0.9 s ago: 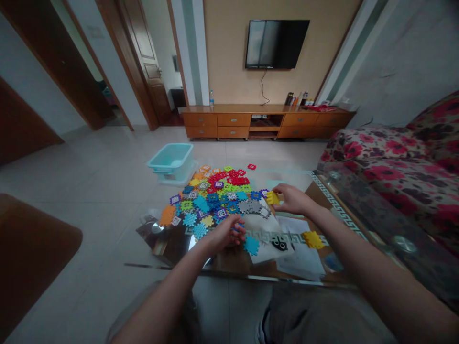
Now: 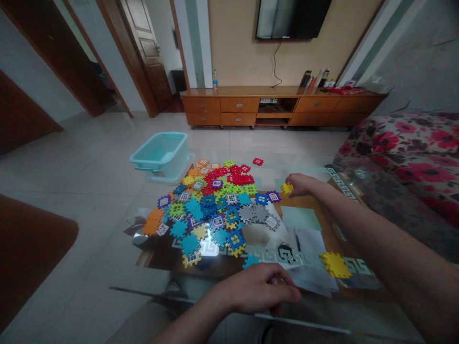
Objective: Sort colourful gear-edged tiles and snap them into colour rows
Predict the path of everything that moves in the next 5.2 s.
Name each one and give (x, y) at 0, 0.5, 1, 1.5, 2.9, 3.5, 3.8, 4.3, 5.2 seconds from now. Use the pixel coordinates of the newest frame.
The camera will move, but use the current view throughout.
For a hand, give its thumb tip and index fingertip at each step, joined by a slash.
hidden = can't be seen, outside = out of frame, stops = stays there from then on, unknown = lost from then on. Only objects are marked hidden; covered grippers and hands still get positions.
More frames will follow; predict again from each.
stack of yellow gear-edged tiles: (335, 265) (335, 265) (335, 265) (335, 265) (335, 265) (334, 264) (335, 265) (286, 245) (251, 252)
left hand: (304, 301)/(296, 295) (304, 307)/(298, 298) (305, 313)/(299, 300) (306, 313)/(298, 299) (285, 304)/(280, 284) (282, 299)/(276, 280) (281, 297)/(274, 277) (270, 261)/(267, 256) (255, 258)/(258, 252)
right hand: (290, 196)/(288, 188) (291, 195)/(287, 189) (291, 195)/(287, 188) (291, 196)/(287, 188) (349, 271)/(321, 240) (347, 280)/(324, 254) (344, 280)/(325, 259) (293, 261)/(280, 234) (259, 267)/(247, 241)

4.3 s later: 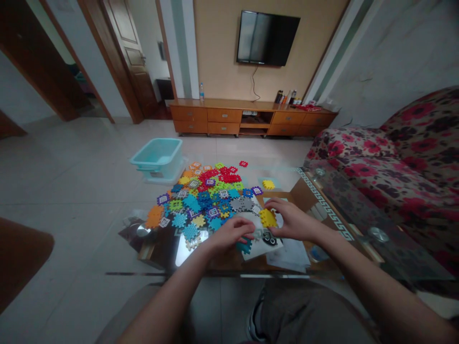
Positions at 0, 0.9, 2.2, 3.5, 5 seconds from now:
stack of yellow gear-edged tiles: (268, 219) (244, 220) (241, 220) (240, 225) (242, 224)
left hand: (257, 227)/(254, 228) (247, 219)/(248, 222) (248, 221)/(248, 218) (245, 228)/(248, 225) (247, 225)/(248, 231)
right hand: (272, 229)/(263, 211) (249, 230)/(241, 212) (248, 228)/(241, 209) (243, 236)/(237, 215) (248, 236)/(241, 216)

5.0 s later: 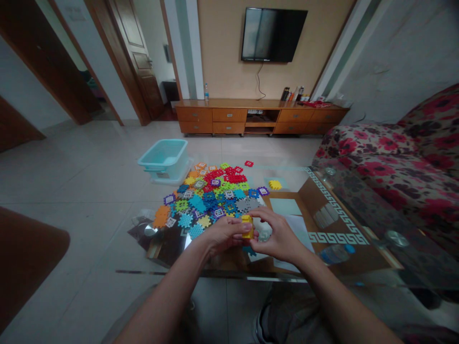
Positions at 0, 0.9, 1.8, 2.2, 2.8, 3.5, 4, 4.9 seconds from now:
stack of yellow gear-edged tiles: (247, 226) (256, 218) (292, 185) (289, 185) stops
left hand: (253, 227)/(254, 233) (244, 207)/(253, 221) (263, 219)/(266, 225) (264, 217)/(270, 225) (266, 217)/(271, 227) stops
right hand: (254, 238)/(247, 218) (262, 228)/(256, 211) (294, 190)/(291, 182) (291, 189)/(287, 183) stops

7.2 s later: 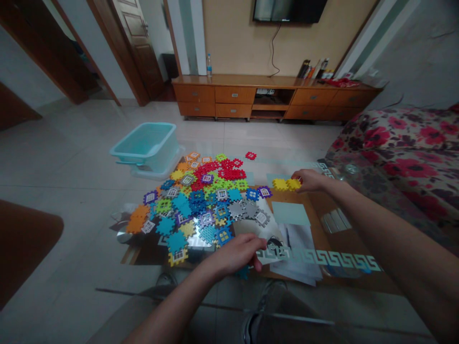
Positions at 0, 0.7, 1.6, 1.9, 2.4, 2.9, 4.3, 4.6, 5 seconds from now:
blue window tile: (224, 235) (224, 235) (224, 235) (224, 235) (222, 234) (237, 235) hidden hidden hidden
left hand: (266, 242)/(268, 252) (266, 242)/(268, 252) (225, 228)/(225, 225) (195, 227)/(190, 214) (190, 233)/(190, 217) (192, 230)/(189, 215) (208, 232)/(213, 209) (208, 234)/(211, 219) (211, 234)/(214, 215)
right hand: (298, 190)/(292, 182) (297, 190)/(291, 181) (268, 208)/(263, 193) (249, 237)/(243, 218) (220, 256)/(216, 234) (234, 249)/(234, 241) (233, 245)/(227, 226) (232, 245)/(229, 234) (223, 256)/(222, 238)

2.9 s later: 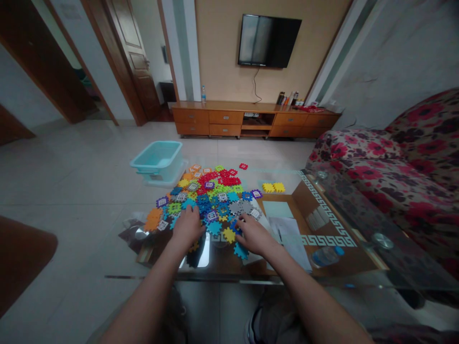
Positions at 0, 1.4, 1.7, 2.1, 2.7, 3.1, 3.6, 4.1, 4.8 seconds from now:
yellow gear-edged tile: (229, 235) (229, 235) (229, 235) (229, 234) (240, 226) (239, 226) (241, 225) (247, 214) (242, 211)
yellow gear-edged tile: hidden (222, 215) (222, 215) (222, 215) hidden hidden hidden (224, 215) (233, 213)
left hand: (201, 225)/(198, 213) (214, 225)/(217, 208) (215, 226)/(216, 216) (217, 226)/(218, 212) (228, 224)/(232, 209) (226, 225)/(232, 211) (221, 230)/(230, 214) (228, 216)/(226, 217) (233, 210)/(234, 210)
right hand: (237, 235)/(236, 230) (235, 234)/(229, 220) (235, 233)/(232, 226) (228, 243)/(226, 229) (246, 234)/(237, 223) (244, 235)/(234, 222) (245, 235)/(235, 220) (241, 217)/(242, 207) (243, 208)/(242, 203)

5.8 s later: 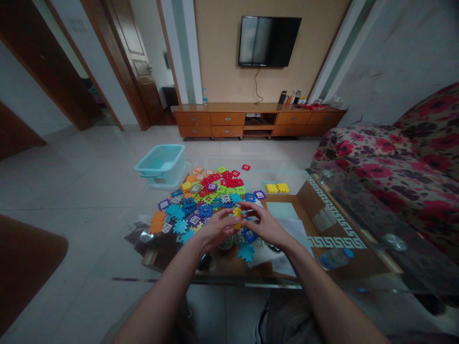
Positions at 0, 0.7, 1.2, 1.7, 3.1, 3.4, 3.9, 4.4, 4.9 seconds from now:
yellow gear-edged tile: (239, 218) (239, 216) (242, 212) (241, 213) (245, 209) stops
yellow gear-edged tile: (237, 217) (237, 215) (240, 212) (239, 213) (243, 209) stops
yellow gear-edged tile: (196, 227) (196, 227) (196, 227) (196, 227) hidden hidden hidden (213, 214) (221, 210)
left hand: (240, 218)/(235, 211) (242, 219)/(236, 212) (246, 222)/(244, 218) (245, 223)/(243, 220) (198, 232)/(199, 224) (199, 232)/(201, 224) (200, 228)/(200, 224) (212, 209)/(209, 210) (216, 210)/(214, 205)
right hand: (242, 222)/(238, 206) (243, 228)/(235, 208) (243, 222)/(238, 203) (243, 226)/(238, 204) (246, 219)/(246, 206) stops

